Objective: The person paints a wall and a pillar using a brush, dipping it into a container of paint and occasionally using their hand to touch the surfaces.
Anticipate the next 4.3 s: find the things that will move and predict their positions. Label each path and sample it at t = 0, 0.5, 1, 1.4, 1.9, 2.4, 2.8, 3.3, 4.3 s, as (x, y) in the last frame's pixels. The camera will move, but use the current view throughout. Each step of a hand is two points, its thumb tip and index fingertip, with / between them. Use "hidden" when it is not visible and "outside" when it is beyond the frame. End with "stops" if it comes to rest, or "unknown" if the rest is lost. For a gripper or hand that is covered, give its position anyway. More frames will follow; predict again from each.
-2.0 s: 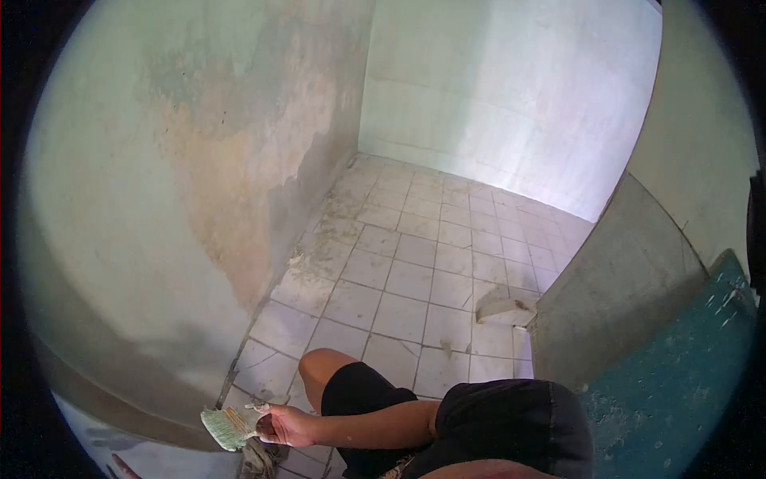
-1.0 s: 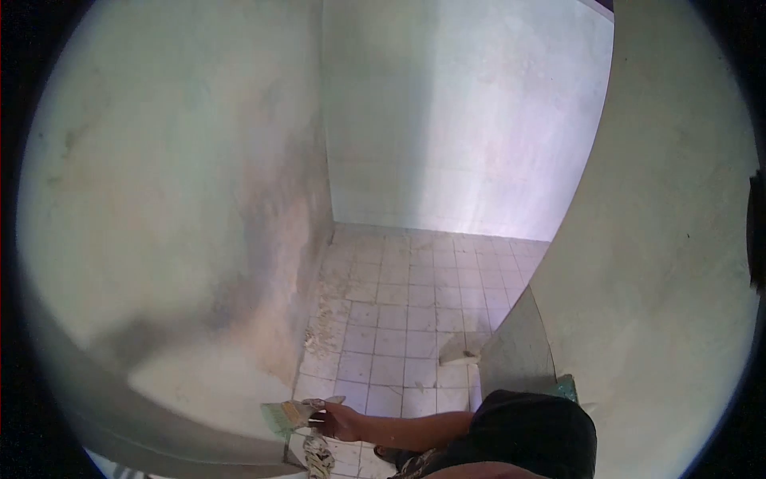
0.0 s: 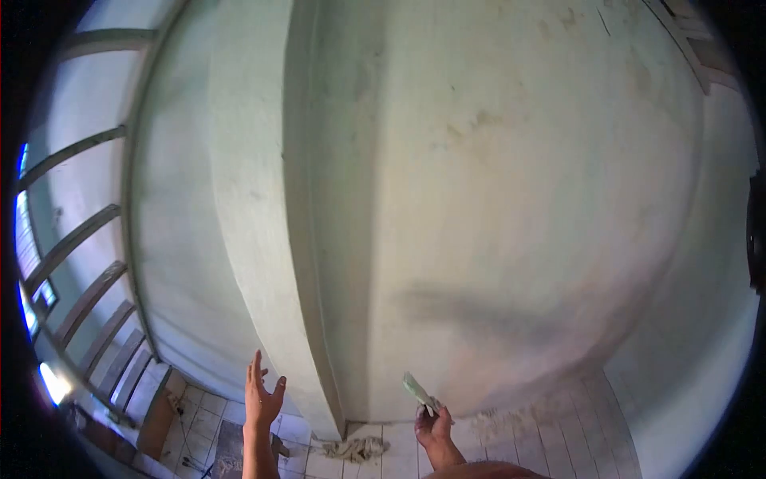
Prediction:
paintbrush with pale green bristles: (424, 396) (472, 369) (494, 311) (496, 98) outside outside outside outside (368, 40)
left hand: (282, 382)/(257, 350) (357, 357)/(322, 322) (313, 178)/(301, 130) outside outside outside stops
right hand: (440, 401)/(433, 398) (490, 374)/(480, 371) (508, 317)/(502, 313) (509, 103)/(502, 99) outside outside outside outside (372, 45)/(367, 37)

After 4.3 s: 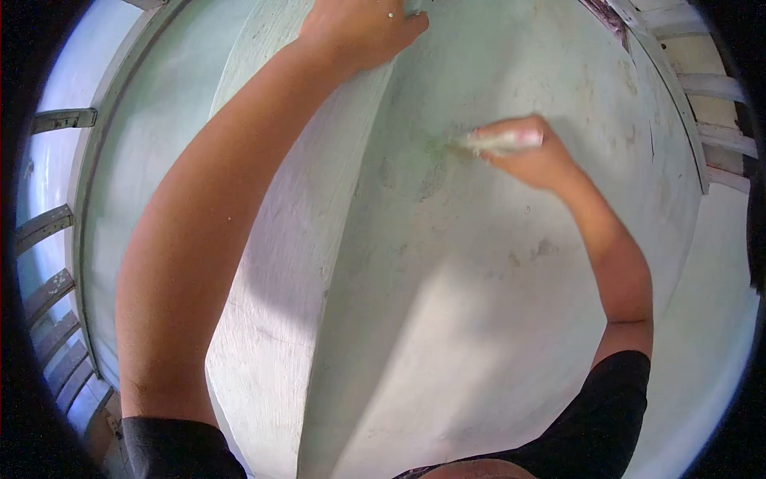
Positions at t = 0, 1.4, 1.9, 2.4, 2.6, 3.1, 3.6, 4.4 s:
paintbrush with pale green bristles: (479, 143) hidden hidden (451, 169) (424, 282) (458, 187) (484, 98) (417, 295)

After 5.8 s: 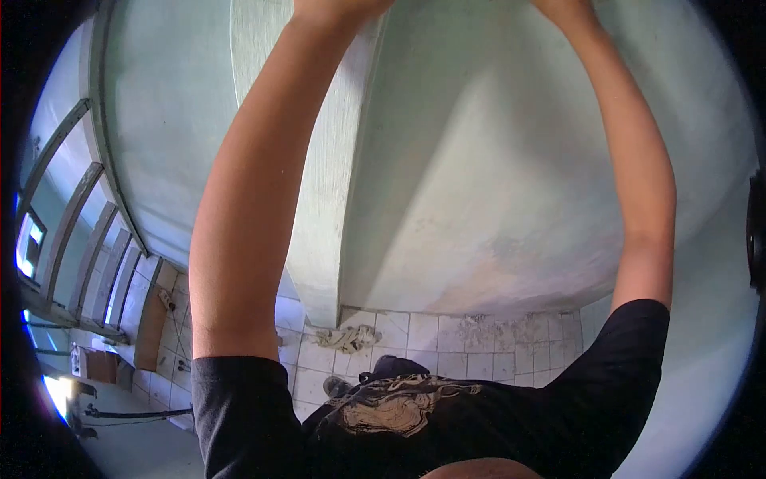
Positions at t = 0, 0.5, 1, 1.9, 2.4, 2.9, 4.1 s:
paintbrush with pale green bristles: (438, 156) (416, 214) (432, 331) (454, 314) (524, 232) hidden hidden
right hand: outside (423, 224)/(414, 215) (435, 330)/(437, 329) (465, 314)/(460, 314) (529, 243)/(530, 229) unknown

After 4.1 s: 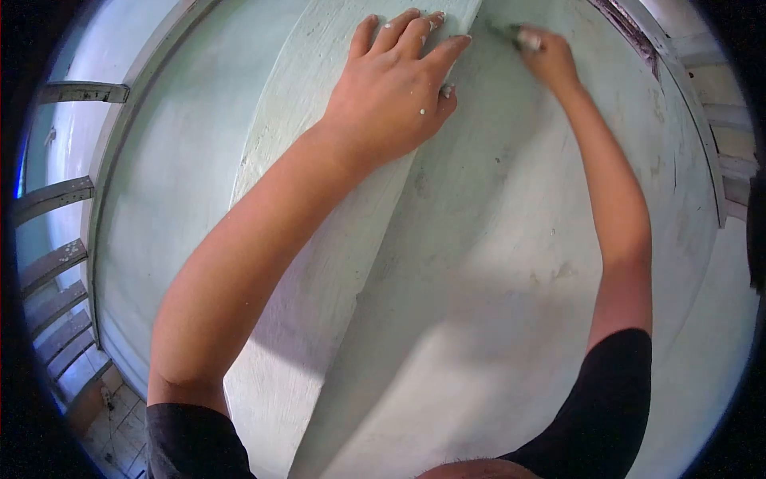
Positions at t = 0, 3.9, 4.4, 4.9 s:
paintbrush with pale green bristles: (513, 35) hidden (395, 371) hidden

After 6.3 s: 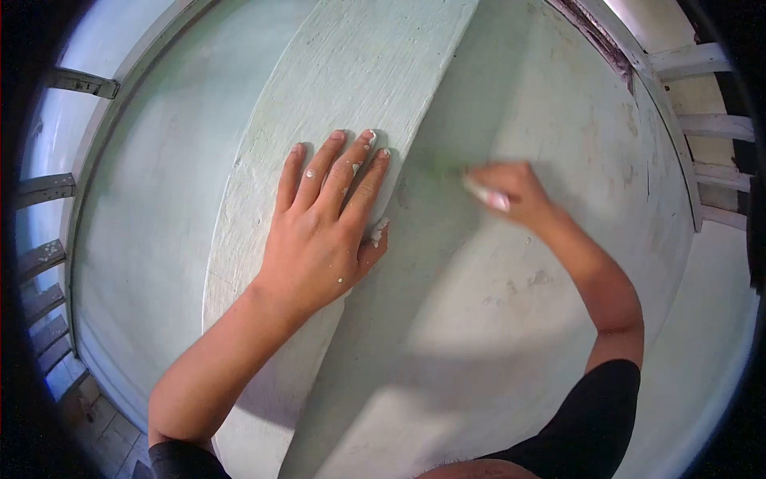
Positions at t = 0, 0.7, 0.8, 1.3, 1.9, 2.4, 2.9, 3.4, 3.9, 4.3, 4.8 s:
paintbrush with pale green bristles: (468, 181) (493, 111) (472, 195) (449, 249) (343, 457) outside outside outside (431, 311) (359, 414) (353, 421)
left hand: (370, 229)/(385, 154) (365, 224)/(387, 161) (373, 224)/(394, 162) (364, 214)/(371, 156) (327, 374)/(333, 350) outside outside (300, 442)/(304, 426) (313, 388)/(297, 344) stops
right hand: (478, 196)/(471, 176) (492, 121)/(497, 107) (481, 202)/(471, 181) (454, 253)/(455, 244) (347, 465)/(344, 456) outside outside outside (420, 320)/(431, 324) (358, 417)/(364, 419) (435, 315)/(441, 316)

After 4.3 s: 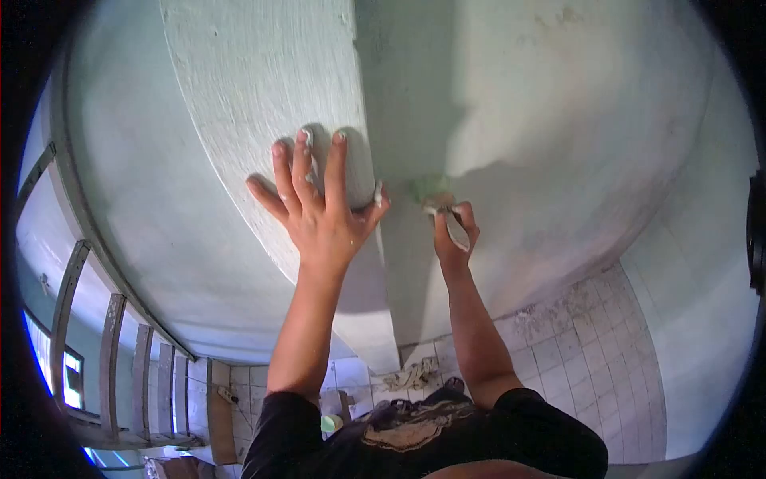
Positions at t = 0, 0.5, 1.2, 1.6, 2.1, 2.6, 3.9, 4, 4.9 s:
paintbrush with pale green bristles: (442, 206) (438, 219) (435, 234) (468, 165) (440, 251) (458, 115) (432, 264) (441, 247) (452, 226)
left hand: (382, 187)/(338, 137) (379, 184)/(338, 136) (386, 186)/(345, 141) (370, 180)/(321, 137) (381, 186)/(339, 140) stops
right hand: (442, 211)/(449, 211) (475, 59)/(482, 58) (433, 231)/(438, 230) (460, 155)/(459, 156) (436, 250)/(439, 253) (457, 110)/(461, 115) (426, 258)/(431, 258) (438, 242)/(444, 241) (453, 215)/(457, 209)

